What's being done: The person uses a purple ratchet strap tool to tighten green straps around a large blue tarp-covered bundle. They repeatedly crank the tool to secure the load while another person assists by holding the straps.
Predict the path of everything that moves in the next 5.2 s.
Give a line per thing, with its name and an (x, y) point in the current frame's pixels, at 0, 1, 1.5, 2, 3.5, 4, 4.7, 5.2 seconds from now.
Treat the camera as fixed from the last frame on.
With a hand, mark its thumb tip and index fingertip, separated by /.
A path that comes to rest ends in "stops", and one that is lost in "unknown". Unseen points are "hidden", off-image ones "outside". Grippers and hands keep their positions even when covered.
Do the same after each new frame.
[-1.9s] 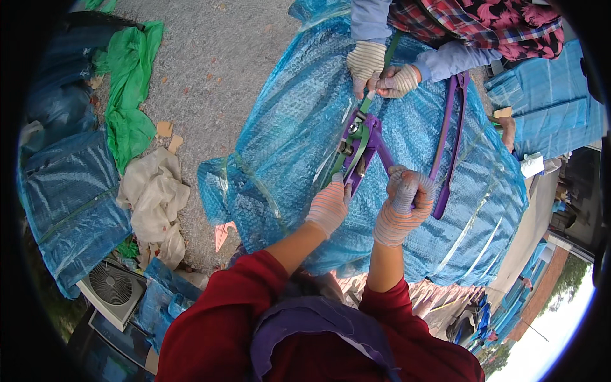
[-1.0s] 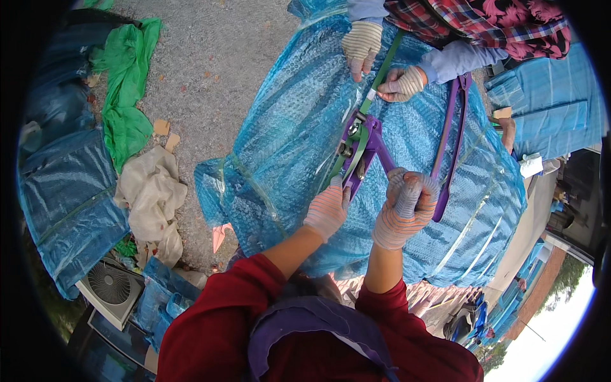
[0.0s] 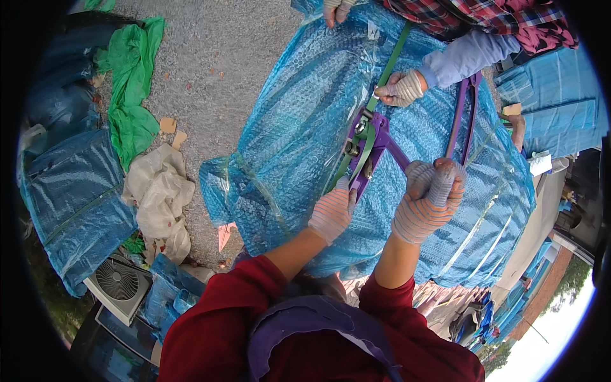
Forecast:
green plastic strap: (368, 143) (369, 145) (370, 146) (370, 145) (370, 144) (369, 144) (386, 169) (386, 203)
left hand: (355, 194)/(345, 184) (353, 193)/(344, 182) (352, 193)/(344, 182) (352, 193)/(343, 181) (355, 189)/(345, 176) (347, 184)/(341, 172) (352, 193)/(345, 176) (353, 239)/(340, 232)
right hand: (447, 167)/(440, 166) (454, 155)/(444, 155) (434, 187)/(426, 186) (433, 177)/(423, 178) (446, 159)/(429, 165) (444, 201)/(442, 187) (368, 210)/(369, 204) (373, 211)/(371, 204)

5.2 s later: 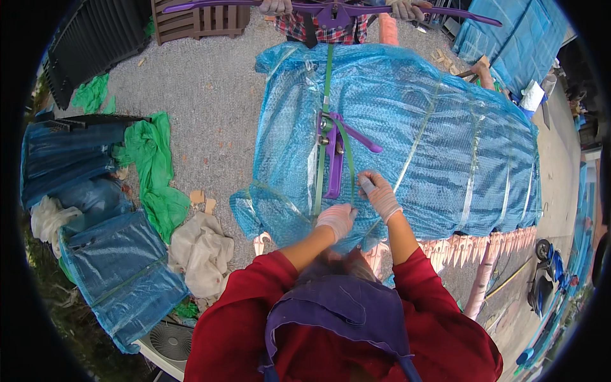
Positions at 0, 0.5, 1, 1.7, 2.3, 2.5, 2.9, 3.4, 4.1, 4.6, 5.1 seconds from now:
purple long-handled strap crimper: (333, 13) (333, 13) (333, 13) (333, 96) (331, 98) (330, 98) (328, 93) (328, 84) (320, 72) stops
green plastic strap: (349, 158) (355, 150) (351, 129) (351, 113) (340, 62) stops
left hand: (356, 211)/(346, 213) (345, 222)/(339, 220) (332, 241)/(326, 238) (328, 232)/(321, 229) (310, 182)/(310, 179) (272, 117)/(270, 114) (244, 59)/(250, 60) (249, 45)/(253, 55) (229, 22)/(232, 36) (274, 10)/(273, 23) (289, 10)/(288, 9)
right hand: (360, 181)/(359, 179) (353, 187)/(354, 182) (417, 116)/(413, 115) (475, 98)/(464, 99) (469, 107)/(458, 106) (468, 108)/(456, 107) (470, 101)/(457, 99) (475, 75)/(464, 78) (463, 14)/(454, 22) outside outside

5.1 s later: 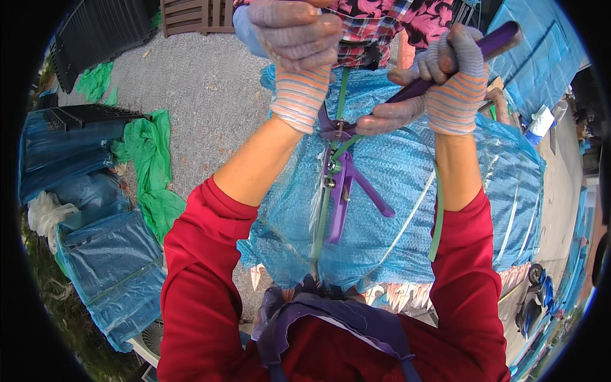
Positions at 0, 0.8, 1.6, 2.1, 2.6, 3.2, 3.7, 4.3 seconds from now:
purple long-handled strap crimper: (339, 129) (343, 131) (421, 93) stops
green plastic strap: (347, 144) (347, 144) (347, 144) (334, 192) (342, 197) (332, 194) (329, 193) (325, 194)
left hand: (304, 35)/(302, 32) (219, 97)/(230, 100) (325, 184)/(327, 184) (316, 181)/(338, 188) (343, 227)/(329, 221) (339, 229)/(331, 225) (335, 226)/(331, 222) (331, 218)/(324, 217)
right hand: (466, 38)/(458, 45) (494, 150)/(485, 148) (453, 106)/(434, 105) (326, 246)/(321, 224) (357, 229)/(354, 223) (348, 193)/(351, 186) (340, 210)/(336, 211) (333, 209)/(330, 207)

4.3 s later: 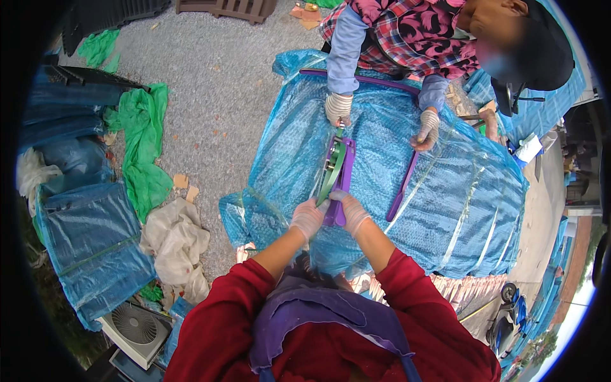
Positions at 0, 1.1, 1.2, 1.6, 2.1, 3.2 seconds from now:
purple ratchet strap tensioner: (341, 172) (344, 172) (344, 169) (345, 165) (350, 170) (355, 169)
green plastic strap: (338, 167) (345, 174) (351, 175) (346, 174) (343, 171) (319, 198)
left hand: (328, 202)/(320, 202) (335, 211)/(324, 206) (342, 217)/(327, 208) (341, 220)/(325, 206) (334, 207)/(328, 204) (296, 230)/(297, 235)
right hand: (331, 192)/(327, 191) (338, 188)/(332, 193) (338, 189)/(333, 193) (330, 197)/(334, 190) (340, 190)/(341, 191) (351, 192)/(352, 194)

